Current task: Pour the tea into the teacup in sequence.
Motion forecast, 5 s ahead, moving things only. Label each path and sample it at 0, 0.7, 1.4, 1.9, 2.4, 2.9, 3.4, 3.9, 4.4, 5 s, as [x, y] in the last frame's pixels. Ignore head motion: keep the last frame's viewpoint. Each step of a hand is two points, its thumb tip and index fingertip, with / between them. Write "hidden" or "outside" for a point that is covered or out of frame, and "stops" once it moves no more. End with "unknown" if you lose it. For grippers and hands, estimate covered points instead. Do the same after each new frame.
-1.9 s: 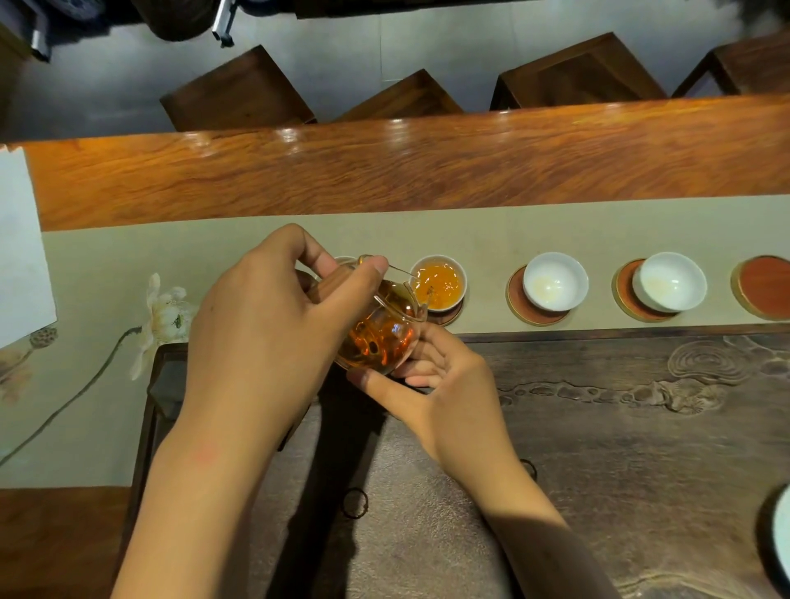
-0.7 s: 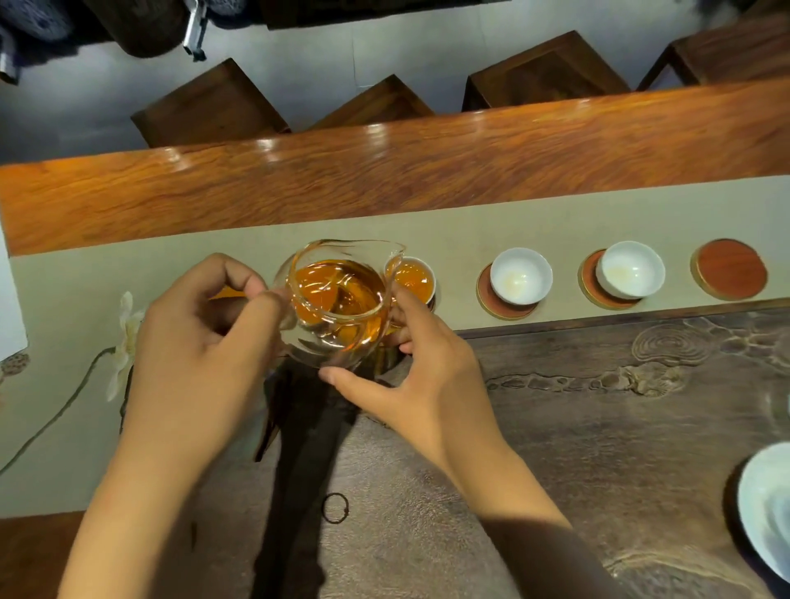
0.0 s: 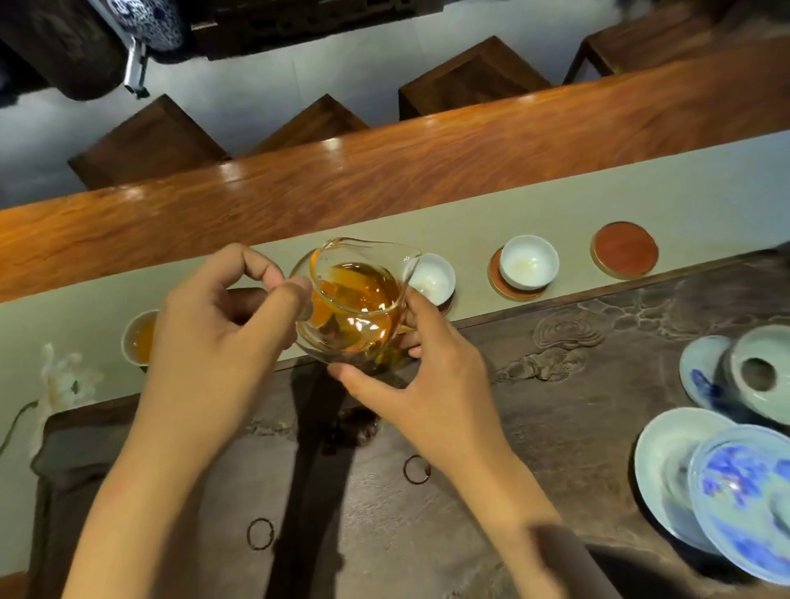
glass tea pitcher: [353, 304] [370, 304] [368, 311] [368, 316] [361, 312] [361, 307] [366, 307] [372, 303] stops
left hand: [301, 276]/[287, 295] [355, 251]/[318, 274] [364, 252]/[325, 276] [376, 247]/[331, 273] [372, 239]/[326, 266] [375, 229]/[331, 258] [383, 227]/[337, 255] [397, 224]/[348, 254] [407, 221]/[352, 249] [405, 224]/[349, 251]
right hand: [330, 372]/[389, 281] [349, 371]/[384, 301] [344, 374]/[374, 326] [341, 372]/[371, 330] [337, 366]/[366, 324] [336, 360]/[364, 322] [336, 355]/[365, 317] [343, 350]/[369, 316] [346, 342]/[369, 311] [344, 348]/[367, 318]

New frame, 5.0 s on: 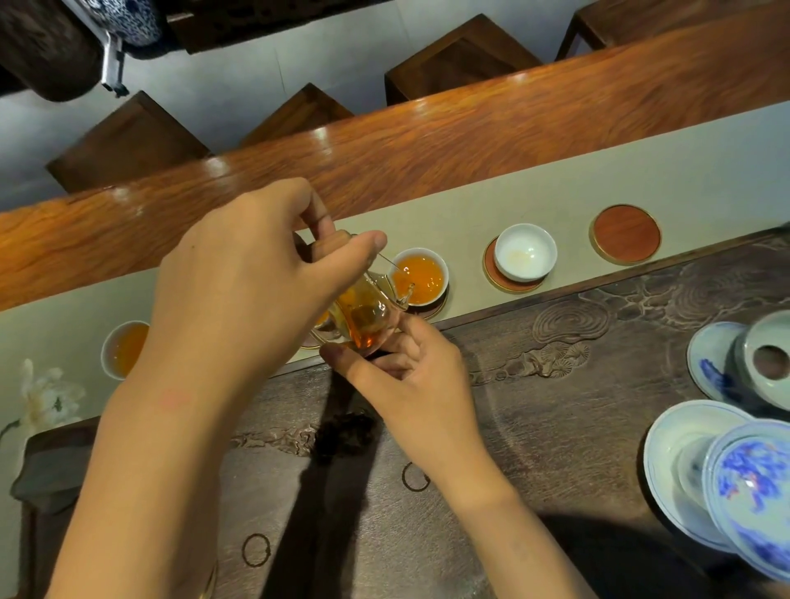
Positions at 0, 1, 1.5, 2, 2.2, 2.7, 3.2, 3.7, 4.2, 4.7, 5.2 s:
glass tea pitcher: [355, 304] [376, 327] outside hidden hidden [709, 365] [640, 284] [564, 272] [526, 280] [532, 271] [531, 263]
left hand: [383, 221]/[324, 253] [308, 395]/[311, 410] unknown
right hand: [327, 357]/[353, 322] [385, 438]/[429, 258] outside/[621, 418] outside outside/[777, 542] [710, 523]/[727, 206] [660, 372]/[617, 226] [564, 338]/[543, 258] [517, 326]/[509, 282] [529, 310]/[517, 280] [520, 301]/[508, 276]

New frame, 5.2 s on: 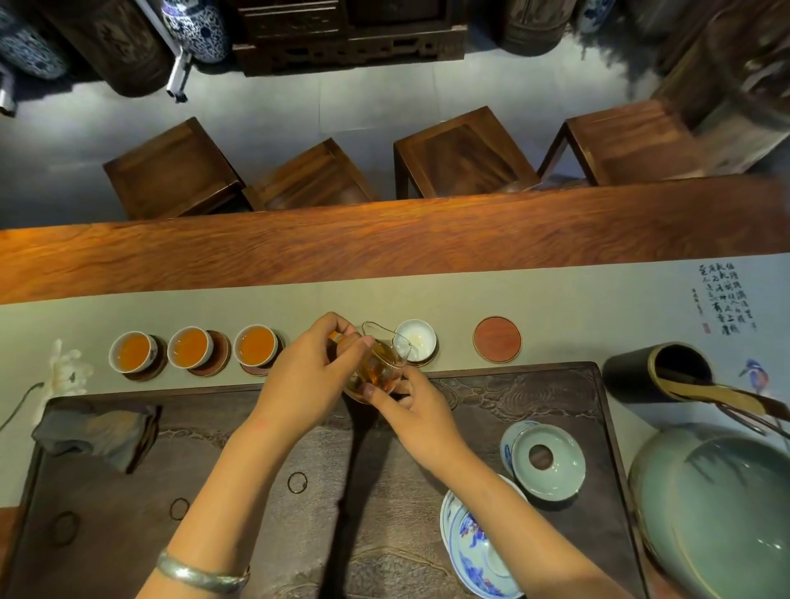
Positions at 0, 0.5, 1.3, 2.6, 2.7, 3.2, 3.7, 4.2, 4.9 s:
glass tea pitcher: [373, 364] [377, 362] [381, 354] [384, 352] [385, 352] [387, 349] stops
left hand: [369, 334]/[356, 344] [379, 327]/[364, 338] [385, 318]/[367, 329] [394, 315]/[374, 324] [396, 315]/[374, 323] [406, 313]/[382, 317] [409, 311]/[385, 316] [414, 310]/[389, 315] [422, 315]/[398, 311]
right hand: [362, 386]/[370, 365] [364, 384]/[372, 368] [369, 377]/[373, 360] [369, 371]/[371, 363] [369, 371]/[371, 362] [374, 365]/[374, 360] [373, 363]/[374, 357] [377, 355]/[380, 350] [374, 362]/[378, 354]

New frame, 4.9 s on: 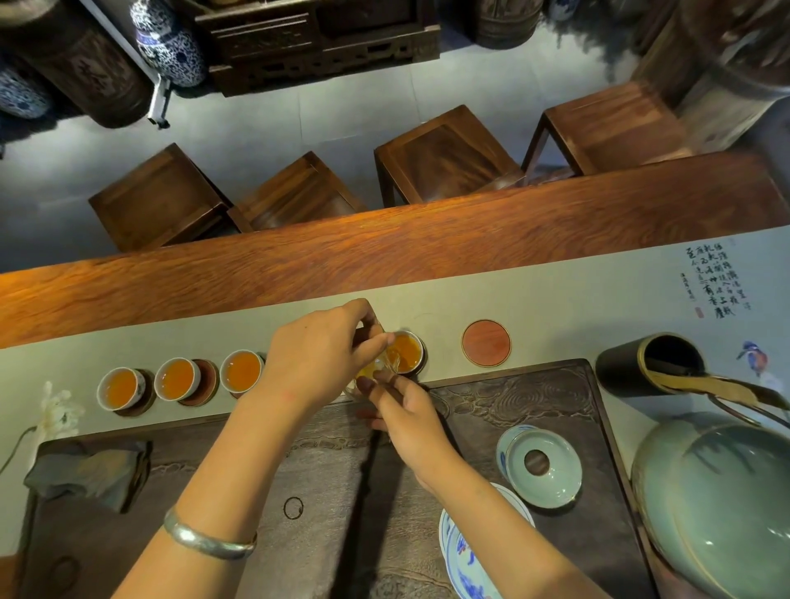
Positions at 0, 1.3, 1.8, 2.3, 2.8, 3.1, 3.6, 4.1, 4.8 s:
glass tea pitcher: [372, 364] [370, 368] [371, 371] [367, 399] [263, 492] outside outside outside outside
left hand: [398, 330]/[373, 329] [399, 327]/[375, 325] [350, 378]/[342, 386] [327, 433]/[333, 433] [218, 543]/[222, 557] outside outside outside outside
right hand: [357, 380]/[364, 370] [360, 381]/[364, 373] [356, 412]/[385, 364] [360, 439]/[399, 358] [264, 548]/[300, 432] outside/[96, 521] outside outside/[23, 562] outside/[61, 538]

